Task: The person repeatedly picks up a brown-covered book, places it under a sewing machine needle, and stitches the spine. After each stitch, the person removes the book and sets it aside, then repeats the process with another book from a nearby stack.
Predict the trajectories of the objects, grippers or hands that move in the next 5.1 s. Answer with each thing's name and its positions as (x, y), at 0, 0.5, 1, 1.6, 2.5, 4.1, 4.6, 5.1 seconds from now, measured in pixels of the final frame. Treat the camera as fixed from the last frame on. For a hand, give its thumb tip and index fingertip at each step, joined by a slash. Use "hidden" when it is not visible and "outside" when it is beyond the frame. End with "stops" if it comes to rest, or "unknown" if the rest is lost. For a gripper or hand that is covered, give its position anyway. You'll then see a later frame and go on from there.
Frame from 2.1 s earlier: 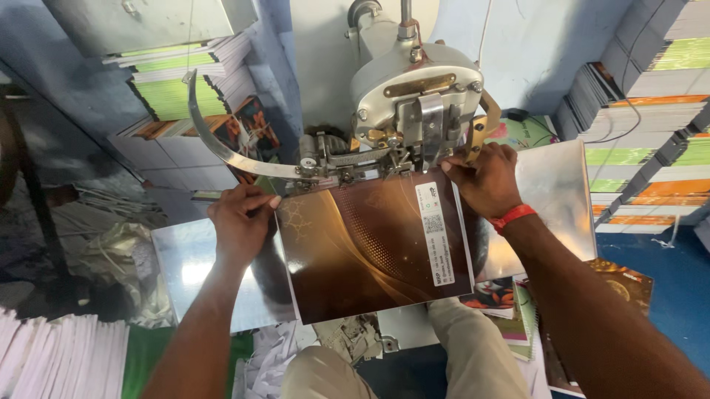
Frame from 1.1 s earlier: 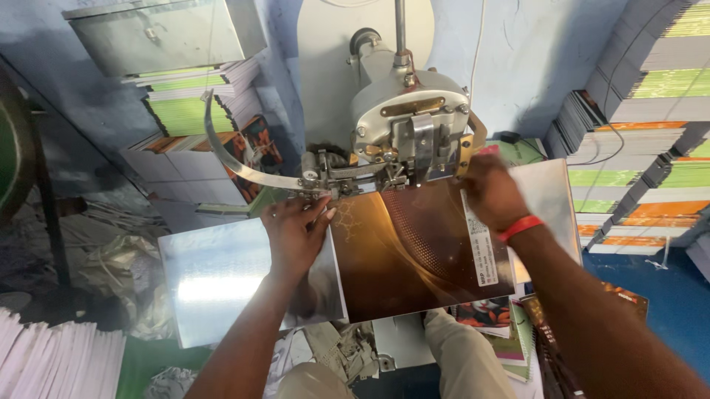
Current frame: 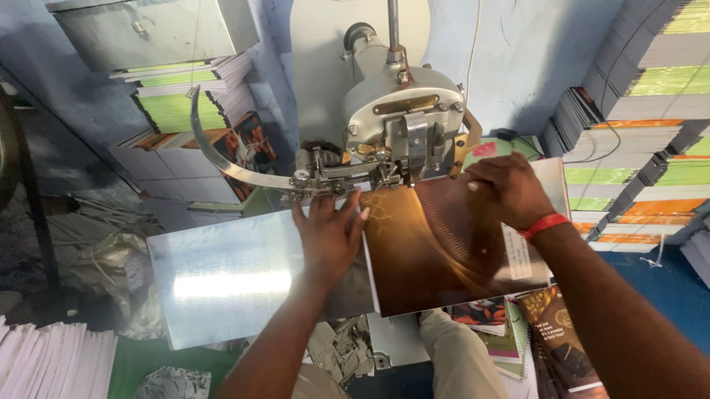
brown-covered notebook: (453, 244) (466, 239) (465, 238) (613, 202) (587, 340) hidden hidden hidden
left hand: (365, 213)/(359, 190) (381, 212)/(368, 191) (381, 213)/(368, 190) (372, 216)/(358, 189) (373, 217)/(358, 190) (50, 302)/(52, 263) outside outside
right hand: (475, 186)/(470, 175) (488, 184)/(485, 170) (486, 185)/(485, 172) (647, 173)/(680, 158) (596, 286)/(601, 284) unknown

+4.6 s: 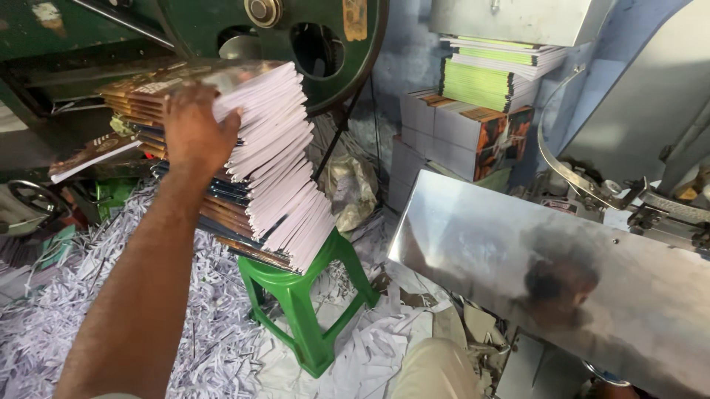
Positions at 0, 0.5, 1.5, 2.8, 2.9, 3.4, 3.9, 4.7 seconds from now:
brown-covered notebook: (197, 84) (209, 93) (512, 200) (515, 276) (499, 264) (415, 205) (438, 232) (533, 278)
left hand: (238, 111)/(215, 81) (246, 118)/(252, 109) (514, 277)/(526, 238) (410, 252)/(414, 250) (400, 239)/(403, 239) (336, 209)/(338, 209) (380, 182)/(377, 178) (502, 179)/(485, 171)

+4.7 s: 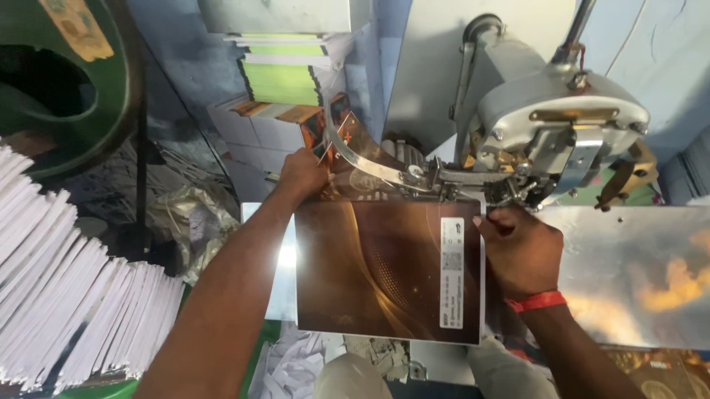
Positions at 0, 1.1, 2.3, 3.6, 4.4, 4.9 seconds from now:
brown-covered notebook: (388, 266) (392, 270) (386, 269) (457, 275) (460, 277) (492, 277)
left hand: (336, 172)/(318, 169) (298, 200)/(298, 198) (304, 205)/(303, 194) (369, 206)/(367, 197) (370, 208)/(371, 198) (398, 207)/(392, 199)
right hand: (478, 219)/(490, 221) (388, 248)/(388, 202) (388, 247)/(396, 204) (551, 216)/(546, 204) (548, 219)/(549, 204) (582, 218)/(583, 213)

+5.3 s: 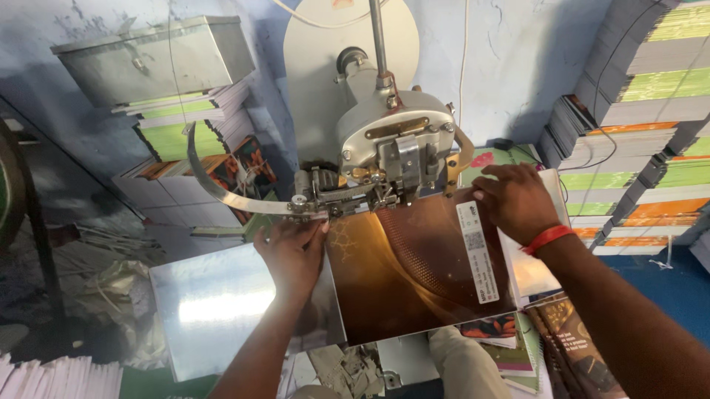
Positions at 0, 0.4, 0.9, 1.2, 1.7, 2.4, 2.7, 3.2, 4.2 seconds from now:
brown-covered notebook: (419, 266) (420, 266) (448, 260) (464, 254) (467, 255) (551, 221) (706, 147) (604, 344) (554, 363)
left hand: (324, 227)/(320, 217) (323, 226)/(320, 219) (350, 228)/(347, 214) (364, 225)/(360, 210) (372, 224)/(365, 209) (372, 235)/(362, 210) (375, 239)/(365, 212) (376, 238)/(363, 211) (275, 306)/(281, 272)
right hand: (478, 194)/(479, 186) (478, 194)/(477, 187) (505, 185)/(505, 178) (467, 207)/(452, 190) (467, 207)/(449, 189) (579, 163)/(573, 154) outside (620, 307)/(629, 300) (438, 202)/(436, 194)

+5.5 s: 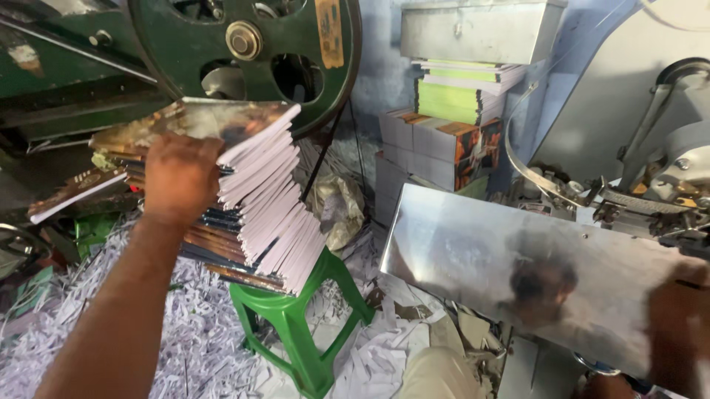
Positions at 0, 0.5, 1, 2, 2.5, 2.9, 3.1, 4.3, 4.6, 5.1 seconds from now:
brown-covered notebook: (194, 127) (335, 170) (459, 231) (508, 254) (427, 209) (383, 204) (386, 223) (529, 285) (537, 277) (536, 281)
left hand: (214, 162)/(219, 145) (368, 214)/(374, 195) (470, 199)/(474, 140) (420, 236)/(419, 231) (353, 212)/(353, 210) (318, 207)/(318, 207) (321, 197)/(319, 198) (495, 190)/(492, 183) (461, 178)/(456, 177) (459, 210)/(455, 206)
right hand: (650, 289)/(674, 268) (442, 158)/(416, 176) (519, 246)/(508, 203) (609, 277)/(591, 230) (523, 291)/(516, 254) (471, 272)/(465, 267) (480, 254)/(469, 257) (653, 286)/(659, 275) (600, 274)/(597, 260) (503, 236)/(514, 199)

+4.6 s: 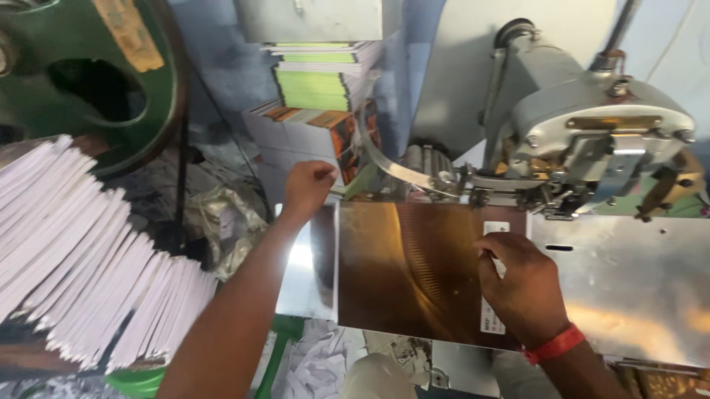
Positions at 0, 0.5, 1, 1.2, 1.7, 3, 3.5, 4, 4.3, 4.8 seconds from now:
brown-covered notebook: (430, 275) (431, 273) (436, 274) (436, 273) (436, 271) (429, 272) (432, 274) (472, 280) (476, 279) (487, 281)
left hand: (339, 174)/(334, 173) (342, 213)/(338, 210) (346, 214)/(338, 211) (341, 255)/(335, 255) (340, 272)/(333, 271) (344, 200)/(334, 204) (363, 209)/(363, 202) (402, 214)/(404, 203) (403, 214)/(405, 201) (413, 215)/(415, 202)
right hand: (483, 257)/(479, 244) (391, 234)/(392, 192) (393, 238)/(393, 197) (393, 237)/(394, 196) (392, 237)/(391, 196) (388, 242)/(391, 206) (426, 244)/(441, 201) (530, 250)/(537, 221) (570, 225)/(583, 206) (588, 218)/(582, 210)

